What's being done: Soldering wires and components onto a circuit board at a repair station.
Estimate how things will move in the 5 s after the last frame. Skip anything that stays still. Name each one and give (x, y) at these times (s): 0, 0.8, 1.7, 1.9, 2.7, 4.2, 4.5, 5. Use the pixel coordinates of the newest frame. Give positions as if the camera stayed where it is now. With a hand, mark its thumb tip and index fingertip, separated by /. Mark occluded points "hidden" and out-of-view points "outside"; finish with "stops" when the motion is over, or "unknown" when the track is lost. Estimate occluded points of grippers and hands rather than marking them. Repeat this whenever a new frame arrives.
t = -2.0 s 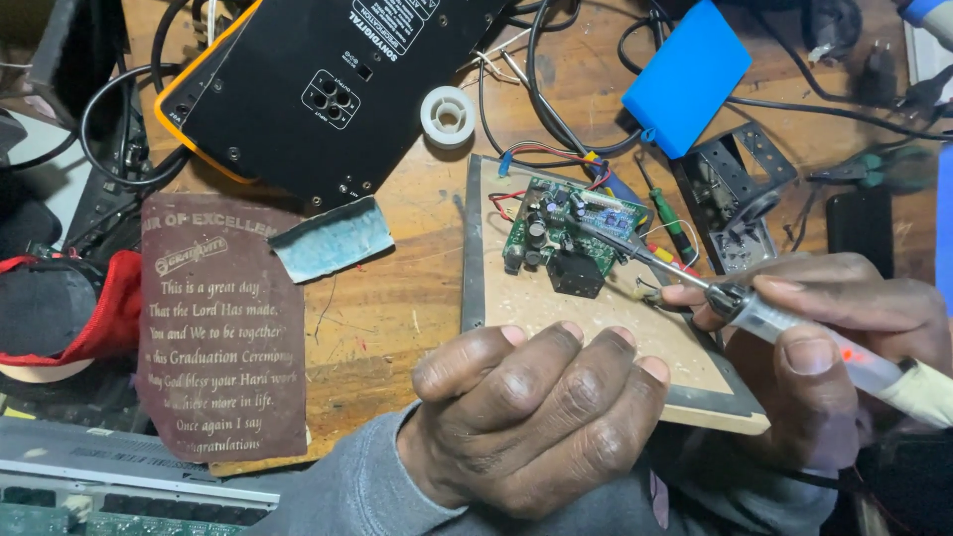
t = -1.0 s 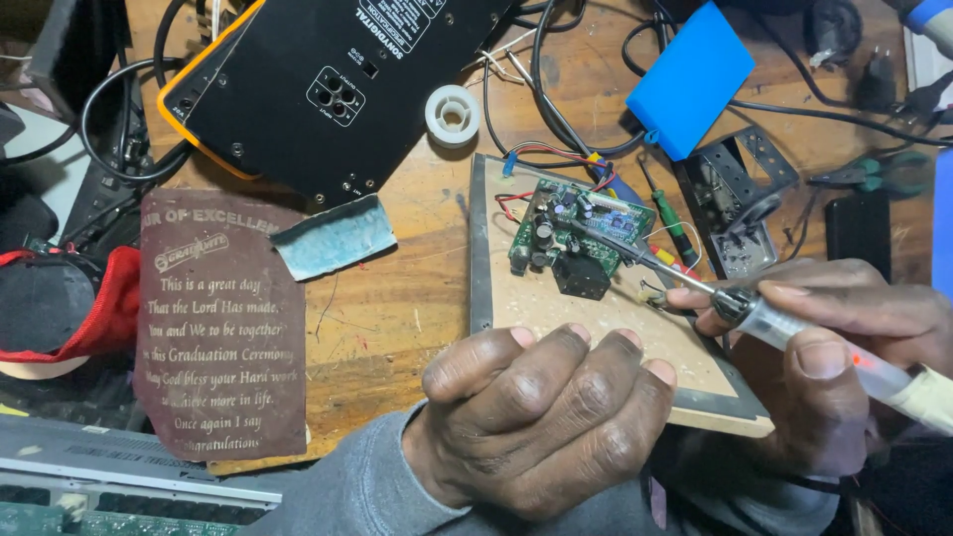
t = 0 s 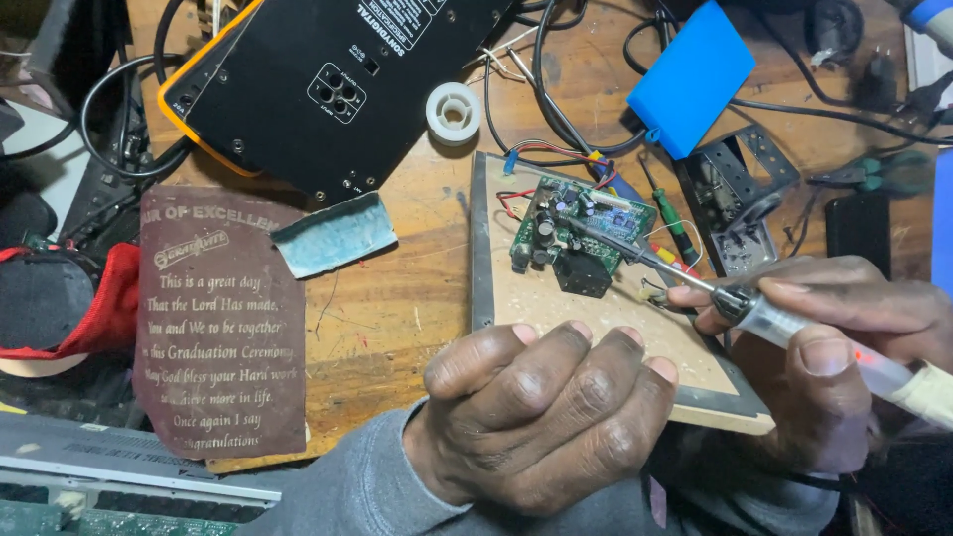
wooden panel with green circuit board: (605, 298) (603, 294) (660, 278) (660, 281) (686, 270) (642, 251) (635, 253) (630, 254)
soldering iron with translucent handle: (780, 325) (789, 321) (867, 308) (881, 293) (879, 305) (830, 268) (822, 270) (819, 272)
left hand: (648, 373)/(659, 370) (651, 378)/(659, 368) (695, 355)/(707, 333) (711, 333)/(703, 343) (737, 373)/(576, 289) (667, 338)/(585, 296) (661, 344)/(584, 300) (658, 341)/(575, 296)
right hand: (797, 330)/(719, 304) (818, 327)/(742, 296) (904, 342)/(893, 288) (878, 328)/(908, 265) (925, 332)/(882, 257) (863, 255)/(792, 257) (858, 258)/(806, 259) (862, 259)/(818, 248)

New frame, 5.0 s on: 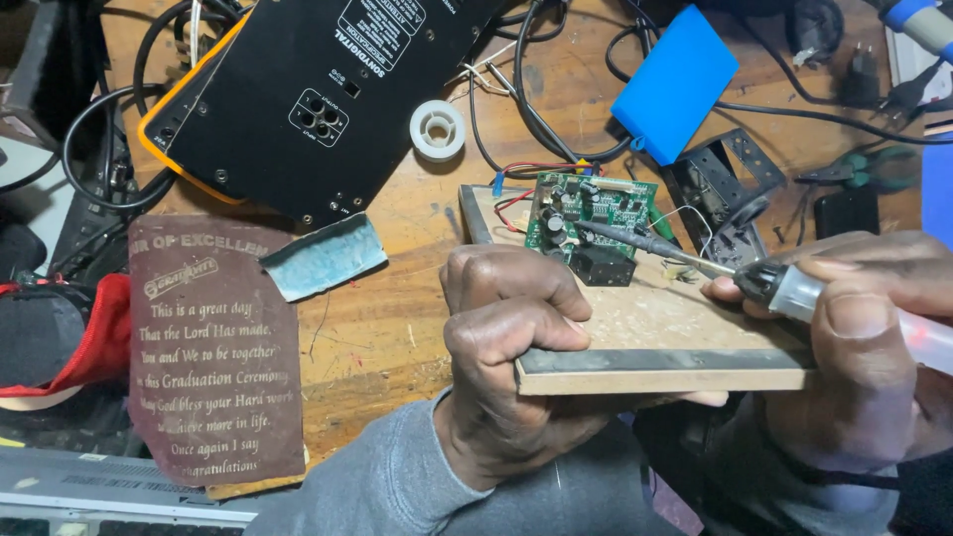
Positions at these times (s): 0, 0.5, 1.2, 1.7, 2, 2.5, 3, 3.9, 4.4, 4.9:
wooden panel with green circuit board: (618, 296) (620, 297) (579, 405) (619, 405) (738, 319) (720, 388) (581, 376) (624, 255) (725, 309) (561, 347)
soldering iron with translucent handle: (807, 298) (819, 296) (927, 194) (793, 382) (859, 383) (842, 192) (651, 265) outside (930, 303) (880, 364)
left hand: (648, 386)/(567, 337) (657, 395)/(569, 329) (603, 493)/(496, 413) (471, 228)/(514, 236) (742, 73)/(660, 168) (780, 253)/(697, 225) outside/(608, 188) (559, 392)/(562, 283) outside/(811, 359) outside/(587, 456)
right hand: (848, 288)/(806, 272) (857, 293)/(811, 272) (919, 267)/(856, 289) (773, 401)/(791, 344) (847, 412)/(837, 339) (895, 203)/(828, 171) (579, 307)/(632, 242) outside outside/(912, 261) (894, 375)/(886, 319)

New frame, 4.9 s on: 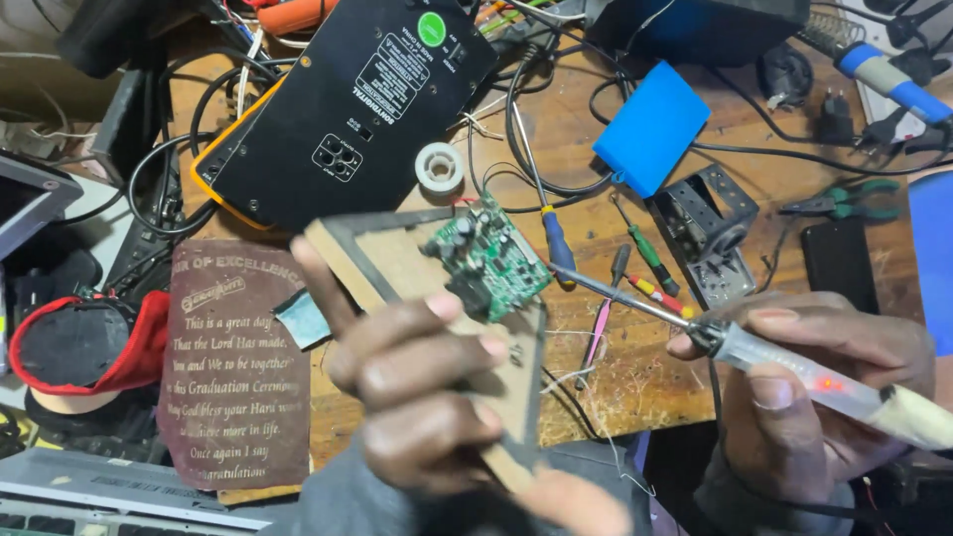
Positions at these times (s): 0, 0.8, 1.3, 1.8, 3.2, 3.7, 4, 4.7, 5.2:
wooden panel with green circuit board: (454, 320) (523, 315) (537, 335) (542, 335) (547, 335) (541, 333) stops
soldering iron with translucent handle: (759, 359) (705, 359) (713, 349) (708, 328) (722, 322) (719, 325) (726, 327) (716, 324) (722, 318)
left hand: (500, 460)/(484, 414) (601, 452)/(614, 409) (659, 465)/(623, 435) (629, 442)/(626, 439) (643, 437)/(636, 439) (649, 437)/(631, 433) (634, 424)/(630, 436) (645, 426)/(632, 428) (639, 426)/(629, 426)
right hand: (762, 365)/(769, 322) (719, 384)/(710, 318) (722, 361)/(701, 310) (710, 335)/(695, 300) (740, 324)/(716, 307) (746, 324)/(737, 317) (737, 322)/(701, 318) (720, 331)/(664, 319) (760, 324)/(735, 300)

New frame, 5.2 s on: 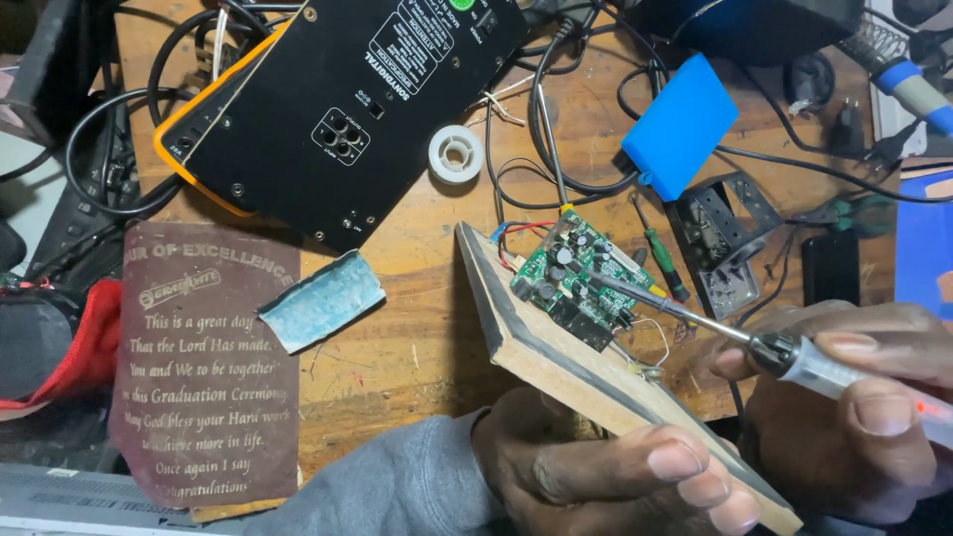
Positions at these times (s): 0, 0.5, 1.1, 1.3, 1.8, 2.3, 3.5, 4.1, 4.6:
soldering iron with translucent handle: (820, 374) (805, 374) (807, 377) (801, 377) (814, 375) (806, 378) (833, 368) (803, 363) (804, 357)
left hand: (713, 481)/(732, 502) (705, 480)/(730, 500) (693, 469)/(727, 502) (694, 468)/(724, 501) (720, 485)/(736, 507) (736, 489)/(740, 509) (705, 450)/(726, 494) (698, 462)/(721, 499) (711, 470)/(728, 502)
right hand: (874, 389)/(835, 354) (808, 357)/(741, 401) (851, 384)/(801, 369) (859, 388)/(815, 341) (856, 389)/(812, 380) (862, 392)/(822, 352) (886, 388)/(847, 345) (810, 367)/(733, 360) (833, 348)/(742, 348)

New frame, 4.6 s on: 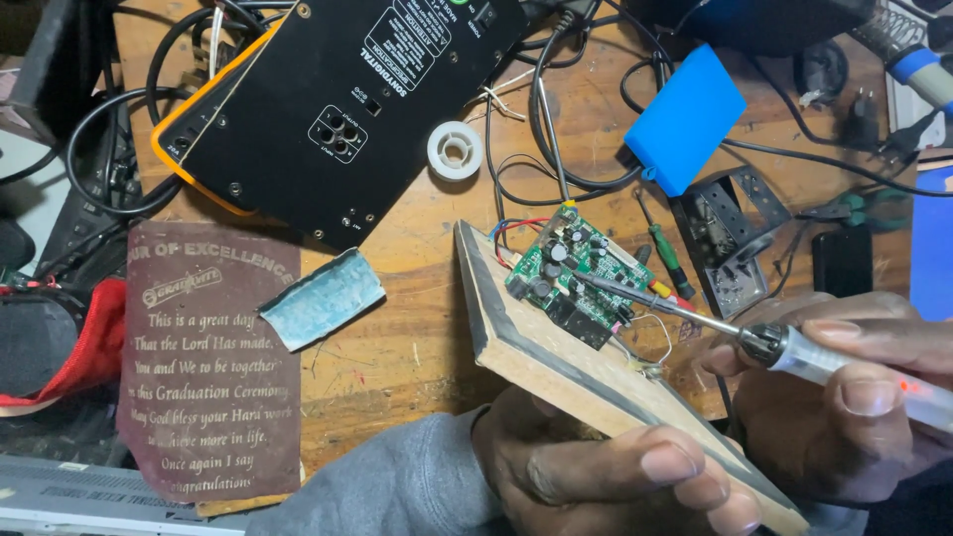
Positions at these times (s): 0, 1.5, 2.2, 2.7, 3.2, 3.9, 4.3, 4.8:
wooden panel with green circuit board: (590, 366) (639, 375) (710, 515) (619, 439) (608, 411) (616, 424) (610, 414) (605, 418)
soldering iron with translucent handle: (812, 359) (942, 363) (776, 296) stops
pink and black toothbrush: hidden (648, 334) (648, 334) (734, 315) (726, 340) (731, 209) outside (733, 200)
left hand: (713, 475)/(728, 510) (727, 481)/(698, 479) outside outside/(664, 535) (704, 527)/(637, 498) outside/(643, 513) (696, 526)/(644, 505) (698, 527)/(636, 512)
right hand: (840, 351)/(747, 349) outside (737, 365)/(755, 367) (720, 345)/(719, 331) (757, 375)/(760, 337) (800, 187)/(752, 169) (751, 191)/(706, 172) (802, 180)/(761, 169)

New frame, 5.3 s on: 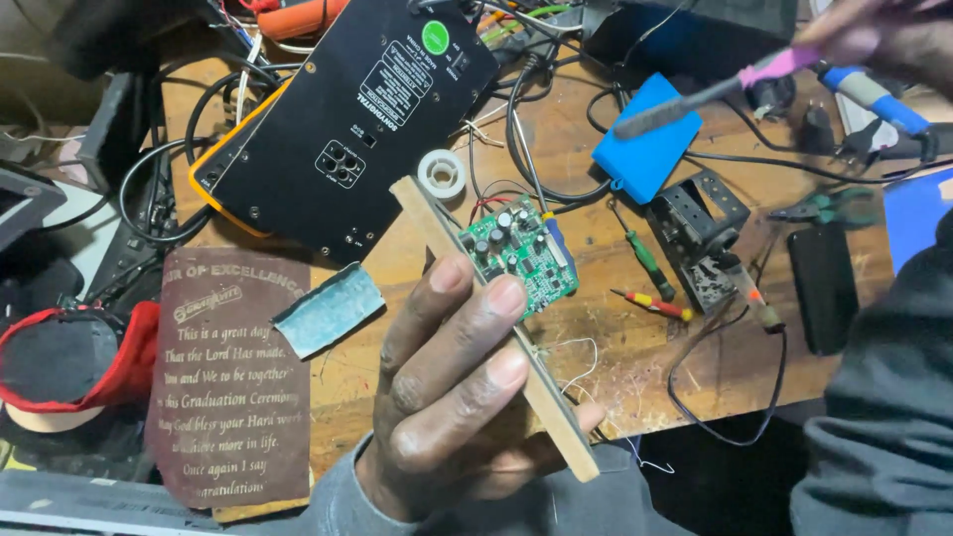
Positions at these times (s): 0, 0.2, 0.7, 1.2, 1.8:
wooden panel with green circuit board: (500, 316) (516, 312) (520, 307) (504, 319) (501, 298)
pink and black toothbrush: (668, 145) (684, 137) (595, 174) (807, 40) (612, 286)
left hand: (596, 417)/(506, 368) (597, 412)/(519, 353) (591, 408)/(528, 352) (596, 411)/(506, 359) (632, 397)/(528, 360)

